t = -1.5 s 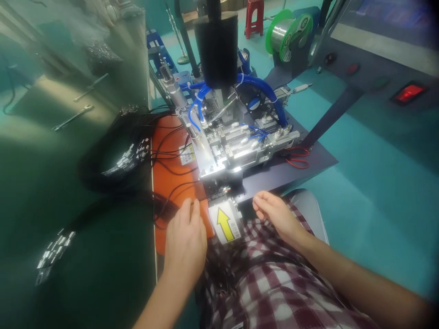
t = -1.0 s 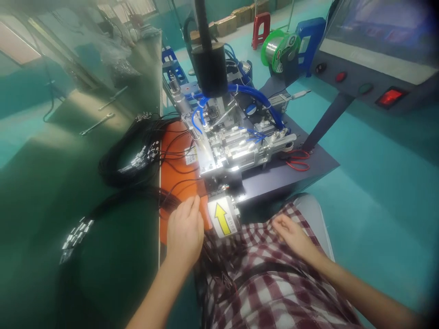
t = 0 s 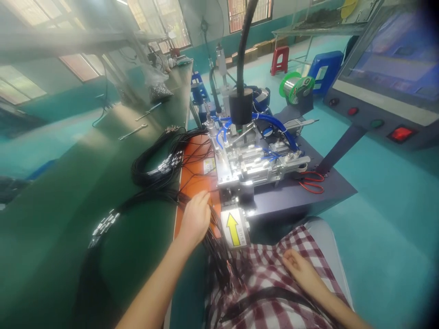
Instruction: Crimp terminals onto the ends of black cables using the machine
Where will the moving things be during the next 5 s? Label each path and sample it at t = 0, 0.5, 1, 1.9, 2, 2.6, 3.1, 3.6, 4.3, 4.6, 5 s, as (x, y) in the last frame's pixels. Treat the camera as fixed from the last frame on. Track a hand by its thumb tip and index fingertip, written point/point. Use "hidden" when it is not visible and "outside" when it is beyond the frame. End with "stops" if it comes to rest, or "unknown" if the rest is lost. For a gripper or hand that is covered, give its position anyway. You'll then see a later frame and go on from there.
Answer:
black cable: hidden hidden hidden hidden hidden hidden hidden (216, 254) (225, 237) (237, 233) (239, 227)
left hand: (205, 205)/(211, 196) (206, 202)/(211, 195) (206, 201)/(213, 194) (208, 202)/(214, 195) (209, 201)/(214, 195) (203, 210)/(206, 213) (214, 254)/(215, 265) (208, 252)/(198, 257) (219, 236)/(220, 246) (234, 240)/(238, 236) (234, 233)/(240, 236)
right hand: (282, 259)/(284, 263) (282, 259)/(284, 263) (282, 257)/(283, 262) (279, 254)/(281, 259) (279, 253)/(281, 258) (279, 254)/(282, 259) (265, 234)/(265, 241) (230, 272)/(221, 250) (241, 238)/(244, 236) (245, 238)/(242, 234) (243, 226)/(244, 224)

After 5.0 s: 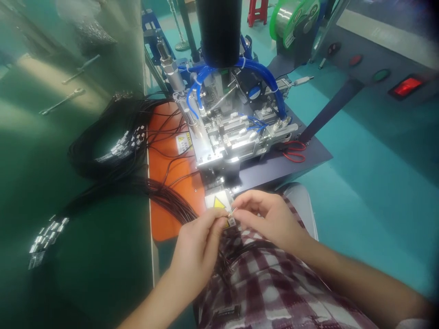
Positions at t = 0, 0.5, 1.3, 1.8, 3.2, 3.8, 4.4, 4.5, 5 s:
black cable: (228, 215) (226, 202) (225, 203) (226, 204) (223, 209) (226, 207) (213, 190) stops
left hand: (222, 223)/(229, 225) (220, 219)/(226, 197) (219, 220)/(226, 204) (219, 219)/(226, 203) (218, 219)/(221, 209) (226, 207)/(223, 214) (214, 188)/(212, 195) (213, 189)/(211, 196) (214, 191)/(212, 199)
right hand: (233, 213)/(234, 211) (241, 211)/(229, 204) (240, 217)/(230, 205) (240, 214)/(233, 208) (225, 212)/(229, 220) (232, 208)/(233, 215) (217, 192)/(220, 195) (218, 193)/(219, 196) (221, 191)/(219, 197)

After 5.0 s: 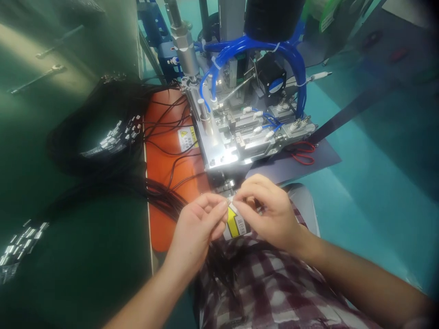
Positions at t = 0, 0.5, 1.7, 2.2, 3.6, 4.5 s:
black cable: (229, 202) (235, 212) (226, 213) (235, 213) (244, 229) (242, 228)
left hand: (232, 201)/(227, 209) (235, 211)/(233, 213) (231, 208)/(225, 215) (236, 213)/(229, 220) (247, 234)/(244, 238) (246, 231)/(239, 235)
right hand: (240, 201)/(237, 208) (239, 213)/(242, 215) (225, 224)/(234, 233) (238, 212)/(241, 214) (250, 227)/(254, 232) (242, 221)/(246, 227)

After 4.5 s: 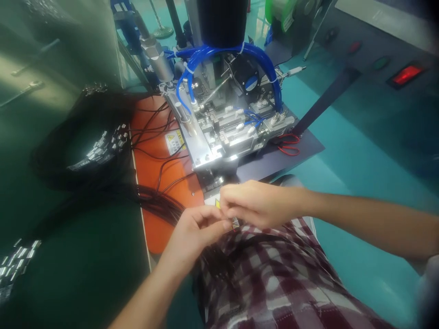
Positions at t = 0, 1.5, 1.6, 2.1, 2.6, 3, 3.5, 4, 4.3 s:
black cable: (229, 219) (210, 200) (210, 200) (219, 196) (217, 196) (211, 189) (211, 187) (215, 185) (213, 184)
left hand: (233, 222)/(228, 227) (208, 199)/(206, 207) (207, 200)/(205, 207) (218, 196)/(216, 200) (218, 196)/(216, 200) (211, 192)/(210, 194) (208, 195)/(210, 194) (208, 193)/(213, 190) (207, 191)/(212, 188)
right hand: (228, 213)/(232, 218) (216, 200)/(221, 208) (215, 200)/(221, 207) (222, 198)/(226, 203) (223, 196)/(225, 202) (221, 188)/(222, 194) (222, 183)/(222, 187) (221, 180)/(224, 186) (228, 177)/(227, 182)

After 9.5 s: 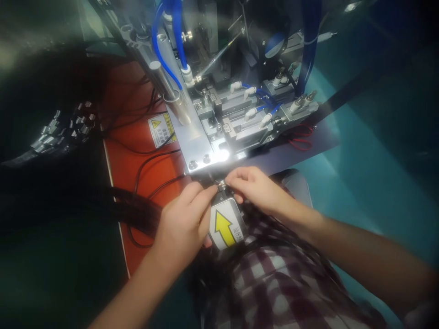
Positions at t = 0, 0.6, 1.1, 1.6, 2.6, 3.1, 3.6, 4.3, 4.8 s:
black cable: (219, 186) (219, 187) (219, 187) (218, 187) (218, 188) (218, 186) (218, 187) (215, 187) (210, 189)
left hand: (206, 201)/(217, 191) (207, 201)/(218, 191) (207, 200)/(217, 191) (207, 200)/(217, 190) (207, 201)/(216, 190) (207, 200)/(216, 191) (207, 201)/(218, 192) (205, 200)/(215, 193) (191, 203)/(205, 194)
right hand: (226, 182)/(229, 190) (226, 180)/(224, 184) (229, 180)/(226, 180) (229, 181)/(228, 186) (230, 180)/(228, 185) (227, 182)/(225, 188) (229, 182)/(228, 186) (224, 182)/(227, 185) (224, 178)/(228, 190)

